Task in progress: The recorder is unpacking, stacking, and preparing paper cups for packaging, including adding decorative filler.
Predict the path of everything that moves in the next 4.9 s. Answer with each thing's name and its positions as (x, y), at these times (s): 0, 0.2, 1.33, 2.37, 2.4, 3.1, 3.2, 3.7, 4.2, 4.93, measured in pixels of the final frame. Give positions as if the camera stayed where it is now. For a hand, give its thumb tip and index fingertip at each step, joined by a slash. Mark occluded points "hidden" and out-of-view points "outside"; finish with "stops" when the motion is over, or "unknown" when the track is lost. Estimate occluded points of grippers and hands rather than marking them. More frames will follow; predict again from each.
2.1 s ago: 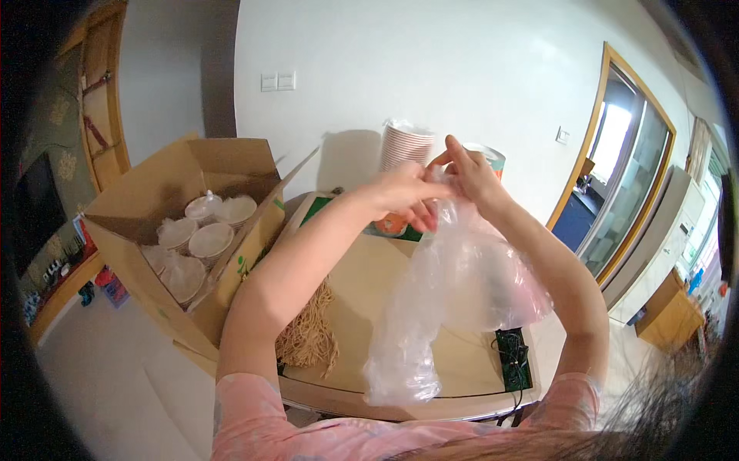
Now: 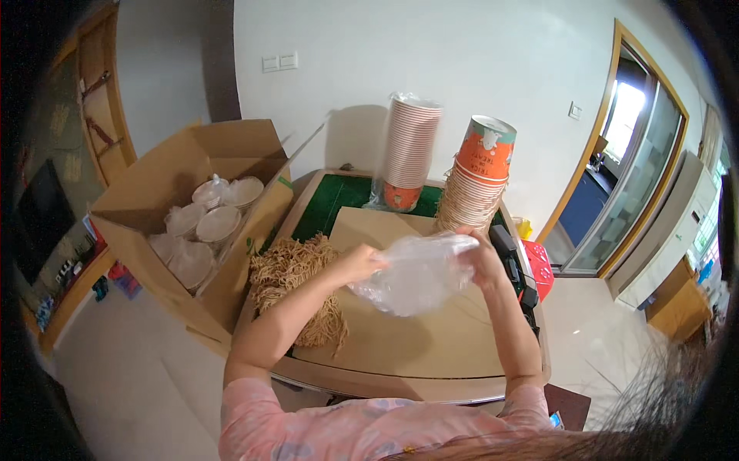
clear plastic bag: (416, 274) (405, 277) (528, 86) (498, 119) (498, 119) (498, 143) (490, 152) (490, 154) (485, 175) (496, 201)
left hand: (387, 266)/(382, 267) (372, 240)/(382, 243) (479, 86)/(487, 74) (464, 134)/(464, 122) (463, 133)/(464, 123) (467, 159)/(476, 147) (454, 174)/(460, 162) (454, 179)/(457, 172) (449, 201)/(449, 201) (436, 183)/(438, 188)
right hand: (460, 243)/(458, 230) (439, 295)/(437, 276) (575, 108)/(573, 94) (524, 148)/(522, 138) (521, 146)/(519, 139) (524, 176)/(525, 172) (520, 187)/(520, 185) (518, 189)/(520, 179) (504, 212)/(505, 210) (515, 197)/(513, 198)

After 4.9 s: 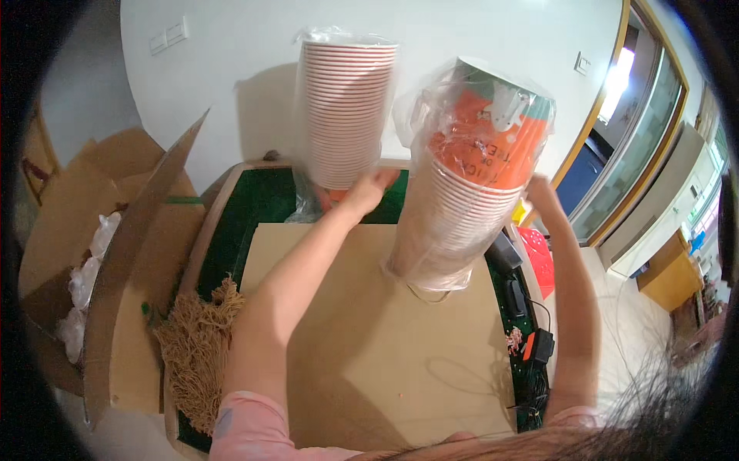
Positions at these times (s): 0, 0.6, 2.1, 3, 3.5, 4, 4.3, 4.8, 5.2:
clear plastic bag: (464, 190) (452, 190) (342, 363) (325, 425) (334, 399) (355, 404) (367, 334) (348, 347) (354, 344)
stack of paper cups with twine handles: (464, 194) (445, 195) (340, 356) (331, 355) (344, 326) (351, 334) outside outside outside
left hand: (364, 178)/(370, 183) (376, 226)/(388, 234) (281, 432)/(297, 417) outside outside outside unknown
right hand: (495, 184)/(490, 184) (457, 244)/(449, 238) (444, 412)/(436, 394) outside outside (508, 444)/(504, 421) unknown

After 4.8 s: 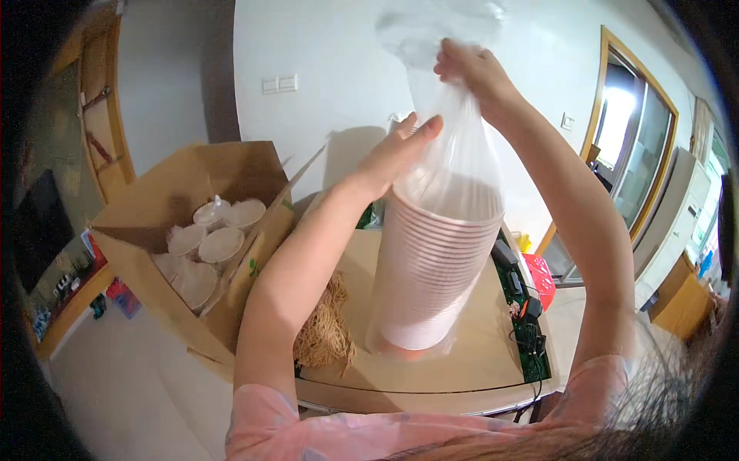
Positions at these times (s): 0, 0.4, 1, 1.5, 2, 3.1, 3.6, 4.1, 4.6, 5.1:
clear plastic bag: (439, 225) (441, 222) (434, 252) (430, 250) (437, 255) (438, 252) (440, 253) (431, 262) stops
stack of paper cups with twine handles: (434, 265) (441, 279) stops
left hand: (446, 125)/(422, 123) (468, 129)/(468, 130) (508, 158)/(495, 145) (470, 127)/(475, 144) (483, 151)/(479, 144) (488, 119)/(510, 108) (473, 159)/(462, 158) (456, 145)/(461, 154) (451, 170)/(452, 168) (448, 190)/(449, 187)
right hand: (446, 45)/(437, 59) (470, 2)/outside (538, 118)/(535, 109) (515, 116)/(476, 91) (508, 117)/(475, 118) (536, 77)/(541, 72) (472, 156)/(466, 139) (456, 176)/(460, 173) (472, 181)/(472, 176) (484, 175)/(479, 172)

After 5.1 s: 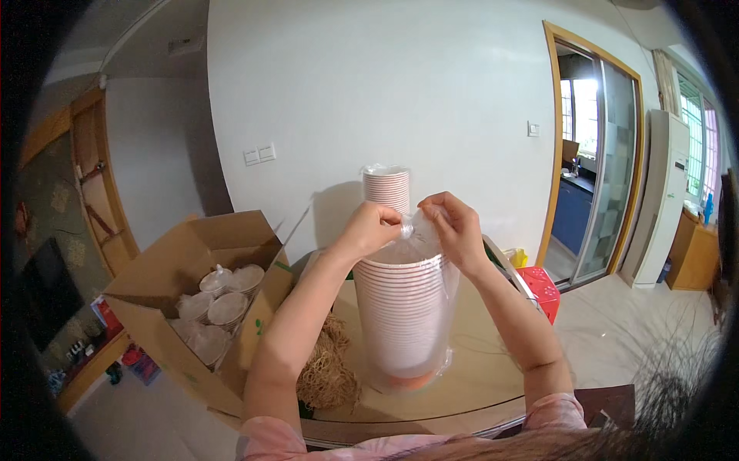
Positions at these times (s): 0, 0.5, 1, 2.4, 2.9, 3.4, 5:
stack of paper cups with twine handles: (405, 311) (405, 311) (405, 311) (405, 311) (405, 311) (405, 311) (385, 309)
left hand: (402, 230)/(404, 227) (399, 212)/(399, 211) (394, 193)/(396, 192) (405, 169)/(405, 170) (407, 165)/(407, 167) (403, 175)/(399, 174) (399, 194)/(400, 187)
right hand: (428, 209)/(424, 207) (423, 213)/(416, 200) (414, 205)/(416, 201) (401, 183)/(396, 193) (403, 186)/(400, 191) (431, 213)/(437, 210) (483, 244)/(480, 246)

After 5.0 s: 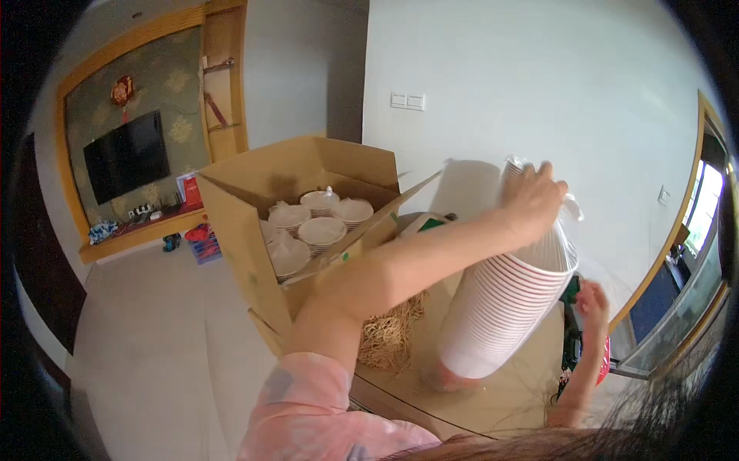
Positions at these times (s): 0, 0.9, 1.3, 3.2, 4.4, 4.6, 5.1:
clear plastic bag: (505, 302) (414, 118) (386, 77) (399, 158) (384, 188) (360, 193) (360, 193)
stack of paper cups with twine handles: (499, 309) (425, 152) (375, 75) (396, 167) (382, 191) (360, 196) (360, 196)
clear plastic bag: (514, 169) (514, 169) (514, 169) (514, 169) (514, 169) (514, 169) (547, 201)
right hand: (586, 286)/(582, 285) (492, 224)/(461, 220) (412, 145)/(388, 154) (466, 248)/(462, 249) (474, 309)/(474, 309) (474, 309)/(473, 308) (472, 304)/(471, 302)

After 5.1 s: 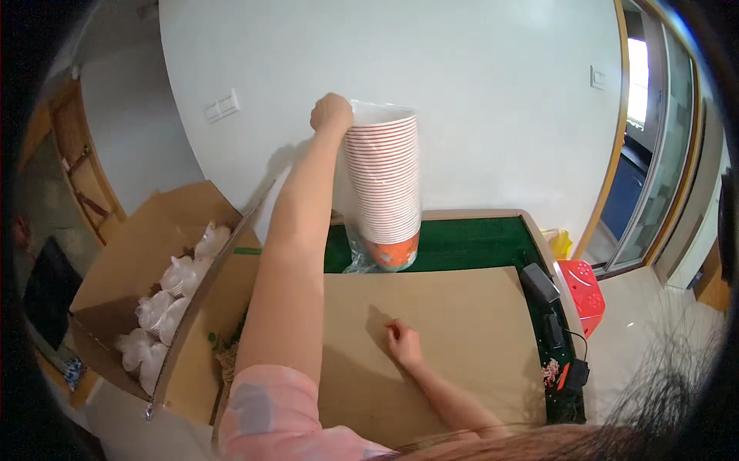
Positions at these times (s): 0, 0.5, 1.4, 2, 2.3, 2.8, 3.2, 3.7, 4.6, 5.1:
stack of orange paper cups without handles: (386, 188) (370, 179) outside outside (420, 428) outside outside (349, 459) (157, 308) (157, 308)
clear plastic bag: (383, 184) (364, 160) hidden outside (413, 442) outside outside (357, 424) (249, 246) hidden
left hand: (343, 103)/(339, 104) outside/(336, 2) (104, 22)/(75, 201) (206, 400)/(245, 323) (339, 418)/(363, 392) (323, 418)/(319, 403) (360, 439)/(365, 432) (283, 353)/(272, 339) (289, 137)/(283, 143) unknown
right hand: (389, 330)/(388, 326) (410, 306)/(406, 305) (234, 446)/(304, 426) unknown

